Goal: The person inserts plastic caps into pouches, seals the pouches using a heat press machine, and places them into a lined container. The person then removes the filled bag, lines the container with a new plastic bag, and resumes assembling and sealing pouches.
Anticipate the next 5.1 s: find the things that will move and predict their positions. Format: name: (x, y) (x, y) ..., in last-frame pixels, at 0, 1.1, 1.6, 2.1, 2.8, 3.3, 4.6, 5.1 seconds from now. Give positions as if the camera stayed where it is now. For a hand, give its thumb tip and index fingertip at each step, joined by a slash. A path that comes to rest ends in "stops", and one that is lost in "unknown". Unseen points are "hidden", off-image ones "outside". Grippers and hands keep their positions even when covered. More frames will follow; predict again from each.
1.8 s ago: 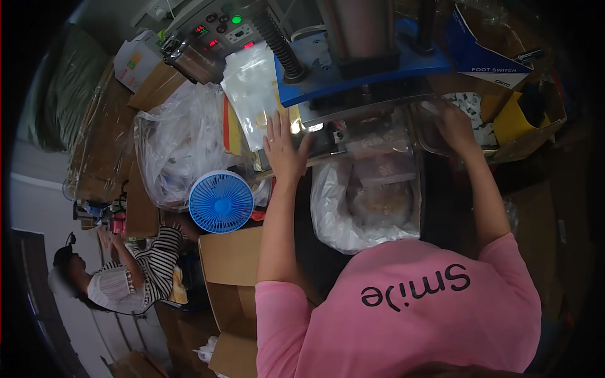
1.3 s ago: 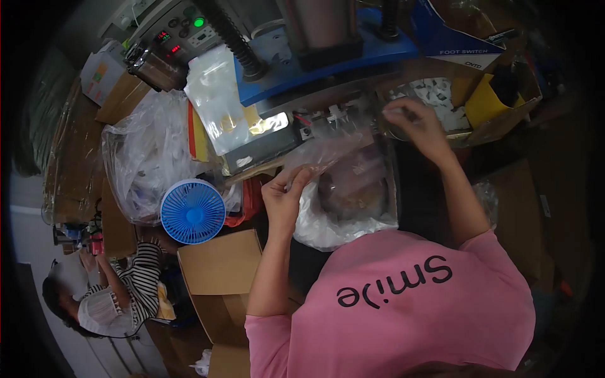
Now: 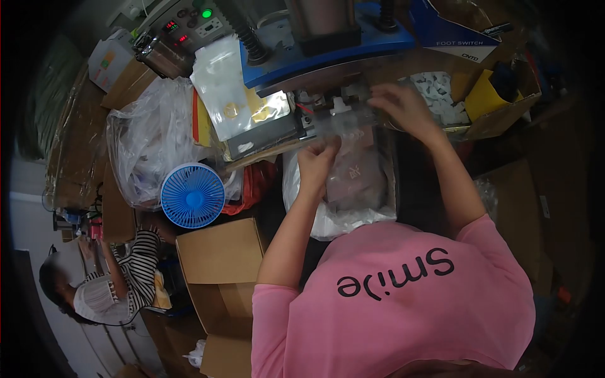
clear printed pouch: (236, 93) (334, 152) (357, 173) (354, 155) (349, 133) hidden hidden hidden
clear printed pouch: hidden (242, 96) (242, 96) (242, 96) (269, 131) (352, 176) hidden hidden
clear printed pouch: hidden hidden hidden hidden (234, 90) (234, 90) (311, 164) (353, 161)
white plastic spout cap: hidden (369, 117) (367, 141) (337, 98) hidden hidden hidden hidden
white plastic spout cap: hidden hidden hidden hidden (403, 105) (352, 142) hidden hidden
white plastic spout cap: hidden hidden hidden hidden hidden hidden (392, 109) (344, 120)
left hand: (339, 141)/(340, 145) (316, 159)/(318, 158) (345, 171)/(343, 170) (337, 123)/(339, 128) (273, 151)/(271, 150) (338, 167)/(339, 166) (317, 160)/(316, 157) (336, 154)/(338, 156)
right hand: (372, 105)/(368, 96) (377, 123)/(371, 105) (373, 143)/(367, 133) (406, 100)/(406, 87) (405, 111)/(401, 99) (357, 151)/(352, 138) (395, 113)/(390, 100) (372, 125)/(369, 106)

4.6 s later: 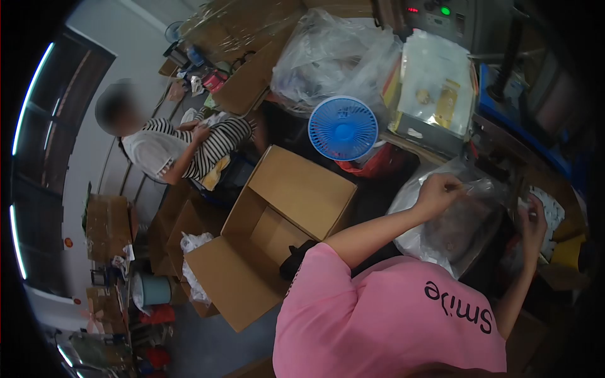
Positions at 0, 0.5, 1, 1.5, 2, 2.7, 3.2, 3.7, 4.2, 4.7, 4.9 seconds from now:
clear printed pouch: (475, 194) (497, 216) (505, 193) (505, 193) hidden hidden hidden hidden hidden hidden hidden
clear printed pouch: (435, 83) (435, 83) (435, 83) (460, 163) (471, 221) (483, 206) (488, 184) hidden hidden hidden hidden
clear printed pouch: hidden hidden hidden (455, 92) (455, 92) (455, 92) (447, 90) (486, 208) (492, 209) (495, 191) (495, 191)
clear printed pouch: hidden hidden hidden hidden hidden hidden hidden (447, 92) (447, 92) (449, 122) (459, 151)
white plastic spout cap: (523, 204) (493, 183) hidden hidden hidden hidden hidden hidden hidden hidden hidden
white plastic spout cap: hidden hidden hidden (530, 197) (507, 198) (504, 163) (501, 172) (498, 181) hidden hidden hidden
white plastic spout cap: hidden hidden hidden hidden hidden hidden hidden (494, 205) (499, 162) hidden hidden
left hand: (460, 192)/(460, 190) (473, 200)/(470, 202) (473, 153)/(469, 146) (453, 172)/(451, 172) (467, 205)/(466, 204) (484, 178)/(483, 184) (447, 151)/(443, 122) (465, 206)/(463, 206) (484, 176)/(483, 183) (437, 158)/(442, 140) (444, 160)/(445, 160)
right hand: (523, 209)/(526, 197) (509, 204)/(515, 189) (525, 204)/(527, 191) (525, 202)/(526, 194) (501, 200)/(500, 193) (534, 204)/(541, 199) (533, 206)/(540, 200) (494, 213)/(499, 201) (533, 219)/(539, 216) (533, 217)/(533, 219) (529, 210)/(530, 203)

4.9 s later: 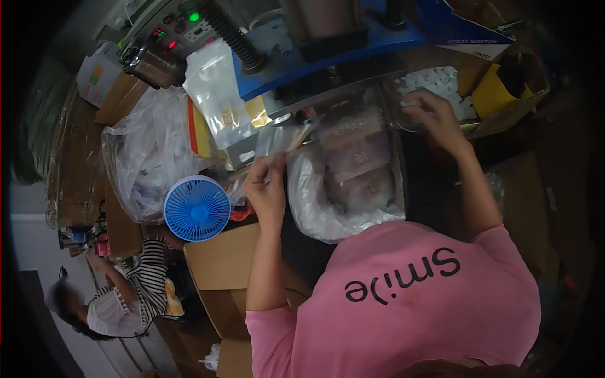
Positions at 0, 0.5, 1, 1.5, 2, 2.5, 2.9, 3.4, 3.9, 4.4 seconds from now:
clear printed pouch: (284, 140) (357, 172) (351, 147) (354, 140) hidden hidden hidden hidden hidden hidden
clear printed pouch: (223, 99) (223, 99) (223, 99) (279, 146) (353, 176) (353, 146) (352, 137) hidden hidden hidden
clear printed pouch: hidden hidden hidden (230, 101) (230, 101) (230, 101) (254, 138) (361, 179) (358, 149) (351, 142)
white plastic spout cap: (408, 103) (351, 132) hidden hidden hidden hidden hidden hidden hidden hidden
white plastic spout cap: hidden hidden hidden (400, 99) (352, 139) hidden hidden hidden hidden hidden
white plastic spout cap: hidden hidden hidden hidden hidden hidden hidden (360, 149) (339, 100) hidden
left hand: (281, 160)/(282, 158) (342, 162)/(344, 166) (322, 124)/(324, 125) (280, 164)/(279, 161) (343, 167)/(345, 170) (330, 124)/(327, 125) (265, 165)/(262, 152) (348, 183)/(349, 182) (338, 125)/(340, 128) (290, 173)/(291, 170)
right hand: (409, 109)/(406, 101) (360, 145)/(352, 129) (406, 100)/(404, 91) (406, 104)/(401, 90) (362, 148)/(356, 133) (430, 114)/(430, 100) (425, 119)/(420, 101) (357, 159)/(353, 146) (398, 176)/(394, 163) (355, 206)/(343, 195)

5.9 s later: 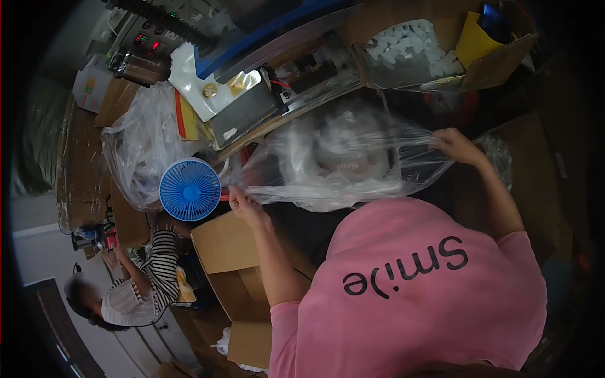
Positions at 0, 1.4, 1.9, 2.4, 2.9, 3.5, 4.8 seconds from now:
large translucent plastic bag: (340, 165) (333, 159) (335, 159) (339, 154) (338, 152) (338, 157) (320, 162)
left hand: (229, 191)/(235, 183) (353, 144)/(360, 150) (347, 166)/(349, 161) (338, 150)/(334, 145) (335, 167)/(334, 160) (303, 176)/(305, 181) (343, 152)/(338, 149)
right hand: (432, 143)/(436, 148) (358, 134)/(347, 132) (352, 172)/(352, 169) (347, 146)/(337, 146) (352, 152)/(350, 148) (364, 141)/(364, 140) (353, 153)/(347, 150)

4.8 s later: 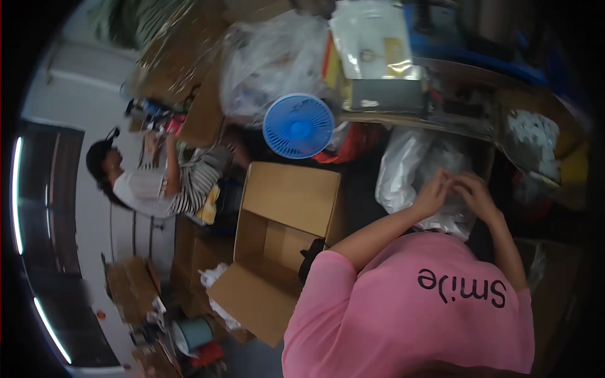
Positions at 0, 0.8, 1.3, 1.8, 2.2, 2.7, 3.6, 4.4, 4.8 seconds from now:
large translucent plastic bag: (433, 180) (430, 176) (436, 178) (458, 191) (450, 199) (554, 308) hidden hidden hidden
large translucent plastic bag: hidden hidden hidden hidden hidden (482, 235) (429, 184) (417, 185) (416, 187)
left hand: (450, 183)/(446, 178) (442, 174)/(440, 170) (440, 189)/(432, 189) (450, 130)/(447, 117) (447, 147)/(443, 142) (515, 204)/(513, 201) (378, 189)/(376, 187) (370, 199)/(373, 200) (385, 206)/(386, 209)
right hand: (458, 189)/(455, 183) (450, 171)/(444, 168) (447, 179)/(446, 182) (459, 263)/(458, 272) (453, 272)/(446, 270) unknown

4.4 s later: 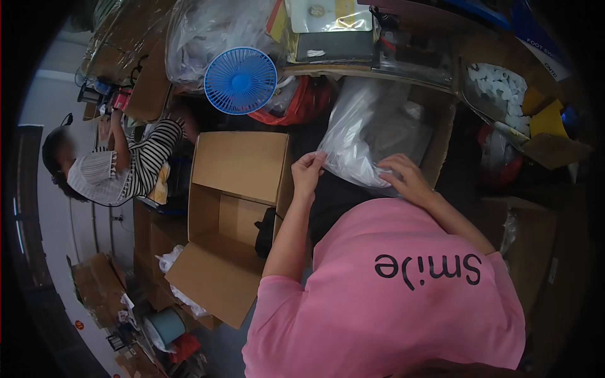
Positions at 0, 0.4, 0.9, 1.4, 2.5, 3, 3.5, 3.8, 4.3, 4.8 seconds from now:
large translucent plastic bag: (371, 134) (369, 134) (367, 133) (389, 139) (382, 149) (396, 150) (382, 149) (390, 146) (392, 139) (394, 136)
left hand: (320, 152)/(323, 155) (336, 157)/(337, 161) (330, 154)/(336, 158) (312, 132)/(319, 140) (331, 151)/(336, 169) (308, 117)/(325, 121) (280, 164)/(286, 169) (325, 137)/(329, 140) (336, 116)/(333, 117) (363, 97)/(355, 91)
right hand: (386, 177)/(383, 165) (339, 172)/(341, 166) (351, 163)/(352, 167) (499, 164)/(495, 161) (395, 229)/(378, 228) (411, 224)/(399, 211) (431, 222)/(424, 218) (422, 223)/(424, 205) (454, 133)/(450, 135) (458, 116)/(462, 114)

